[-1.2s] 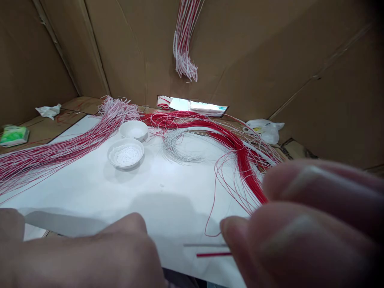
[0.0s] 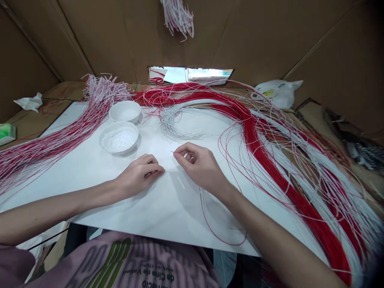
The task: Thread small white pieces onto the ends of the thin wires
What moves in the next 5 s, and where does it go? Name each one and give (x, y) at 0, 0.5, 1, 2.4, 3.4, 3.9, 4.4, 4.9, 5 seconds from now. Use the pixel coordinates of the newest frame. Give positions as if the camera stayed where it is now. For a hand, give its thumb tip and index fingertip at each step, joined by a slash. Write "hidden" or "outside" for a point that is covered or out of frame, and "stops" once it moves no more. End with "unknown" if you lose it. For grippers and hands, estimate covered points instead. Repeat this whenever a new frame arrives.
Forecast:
pair of thin red and white wires: (201, 200) (177, 176) (180, 182) (176, 183) (177, 176) (181, 171) (185, 168) (179, 177) (179, 178)
small white tube piece: hidden (158, 169) (158, 174) (159, 176) (163, 170) (169, 168) hidden hidden hidden
left hand: (161, 172)/(166, 173) (159, 170)/(158, 167) (158, 175)/(156, 172) (159, 179)/(158, 176) (156, 169)/(157, 170) (159, 167)/(161, 165) (159, 167)/(163, 169) (160, 169)/(160, 168) (160, 170)/(159, 168)
right hand: (176, 155)/(174, 157) (166, 172)/(165, 173) (167, 176)/(164, 181) (167, 180)/(162, 185) (172, 174)/(168, 174) (172, 167)/(169, 170) (176, 164)/(173, 167) (168, 171)/(164, 171) (169, 172)/(163, 172)

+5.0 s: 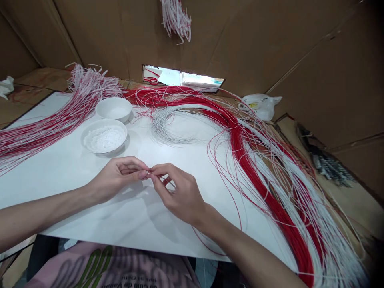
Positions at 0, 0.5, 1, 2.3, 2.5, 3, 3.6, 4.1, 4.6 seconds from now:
pair of thin red and white wires: (167, 183) (168, 185) (167, 185) (166, 178) (169, 175) (172, 172) (169, 182) stops
small white tube piece: (148, 172) (148, 174) (147, 176) (152, 170) (156, 169) hidden hidden hidden hidden
right hand: (156, 176)/(151, 176) (157, 178)/(150, 179) (155, 180)/(149, 180) (159, 175)/(155, 173) (159, 170)/(157, 174) (162, 167)/(161, 170) (158, 178)/(153, 178) (158, 178)/(152, 179) (156, 180)/(152, 183)

